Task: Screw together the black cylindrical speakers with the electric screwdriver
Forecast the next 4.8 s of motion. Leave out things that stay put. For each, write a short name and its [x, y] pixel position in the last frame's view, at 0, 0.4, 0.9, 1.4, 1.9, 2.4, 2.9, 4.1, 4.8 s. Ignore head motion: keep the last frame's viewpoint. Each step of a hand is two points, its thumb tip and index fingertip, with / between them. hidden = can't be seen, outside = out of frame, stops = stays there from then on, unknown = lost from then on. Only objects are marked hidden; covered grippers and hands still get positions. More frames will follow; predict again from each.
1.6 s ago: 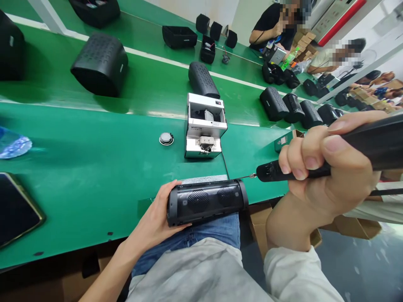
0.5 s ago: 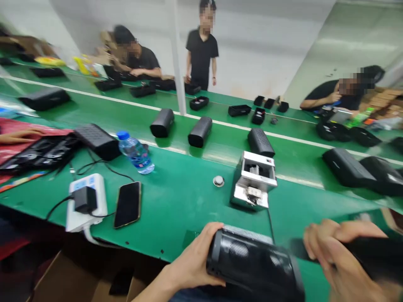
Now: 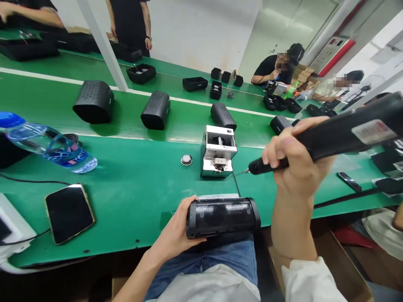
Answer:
black electric screwdriver: [324, 140] [267, 113] [275, 124] [368, 166] [315, 176] [314, 176] [350, 134] [280, 178] hidden
right hand: [275, 137]/[291, 133] [236, 113]/[245, 120] [246, 119]/[253, 127] [316, 152]/[335, 153] [280, 171]/[291, 172] [281, 171]/[288, 174] [295, 127]/[310, 129] [269, 154]/[291, 150] unknown

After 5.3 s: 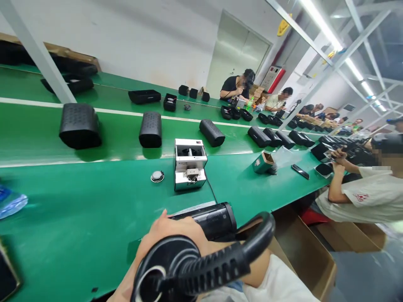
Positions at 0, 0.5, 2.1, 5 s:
black electric screwdriver: hidden [257, 155] hidden [255, 202]

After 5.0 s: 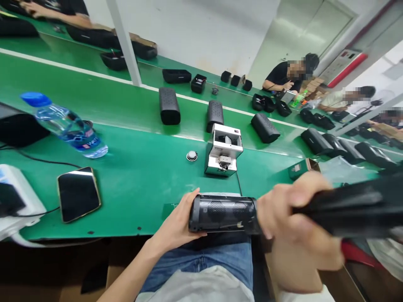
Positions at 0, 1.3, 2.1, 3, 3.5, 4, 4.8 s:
black electric screwdriver: [340, 211] [370, 235] [321, 251] [337, 134] [281, 119] outside [377, 241]
right hand: [292, 216]/[295, 204] [376, 213]/outside [286, 234]/[300, 244] [294, 125]/[308, 129] [251, 116]/[258, 122] outside [314, 221]/[329, 227]

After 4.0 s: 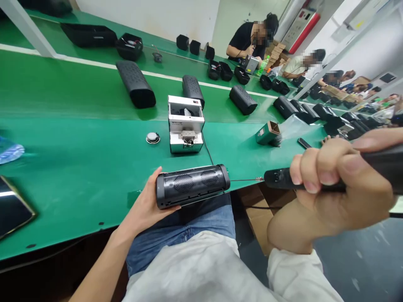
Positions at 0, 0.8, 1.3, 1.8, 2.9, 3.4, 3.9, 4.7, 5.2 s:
black electric screwdriver: [340, 172] [298, 165] [278, 165] [357, 182] [262, 169] [261, 171] [264, 172] [271, 155] [287, 118]
black cylindrical speaker: [192, 185] [192, 188] [186, 188] [213, 166] [235, 100] stops
black cylindrical speaker: [193, 90] [193, 90] [193, 90] [193, 90] [198, 98] [205, 108] [214, 121] [196, 169] [199, 182]
left hand: [178, 202]/[161, 168] [174, 203]/[161, 171] [171, 199]/[158, 169] [207, 176]/[188, 156] [222, 86]/[214, 82] unknown
right hand: [327, 157]/[376, 149] [258, 165]/[267, 166] [247, 169]/[255, 166] [358, 181]/[347, 178] [261, 163]/[257, 164] [266, 161]/[257, 162] [268, 163]/[260, 163] unknown

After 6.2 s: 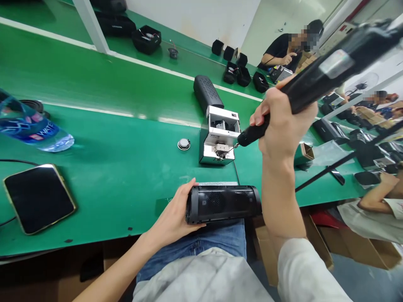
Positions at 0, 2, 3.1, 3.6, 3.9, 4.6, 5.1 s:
black electric screwdriver: [309, 86] hidden [305, 92] [310, 91] [301, 97] [306, 140] [292, 154]

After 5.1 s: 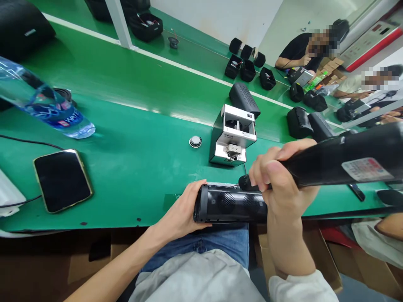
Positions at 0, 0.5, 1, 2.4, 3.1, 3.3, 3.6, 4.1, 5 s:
black electric screwdriver: [327, 162] [329, 161] [354, 96] [352, 169] [353, 170] [353, 164] outside [336, 92] outside
right hand: [261, 158]/[280, 158] [259, 163]/[277, 161] [304, 86]/[311, 101] [294, 162]/[315, 163] [293, 167]/[311, 166] [291, 163]/[309, 162] [357, 115]/[384, 114] [296, 76]/[298, 99] [391, 156]/outside

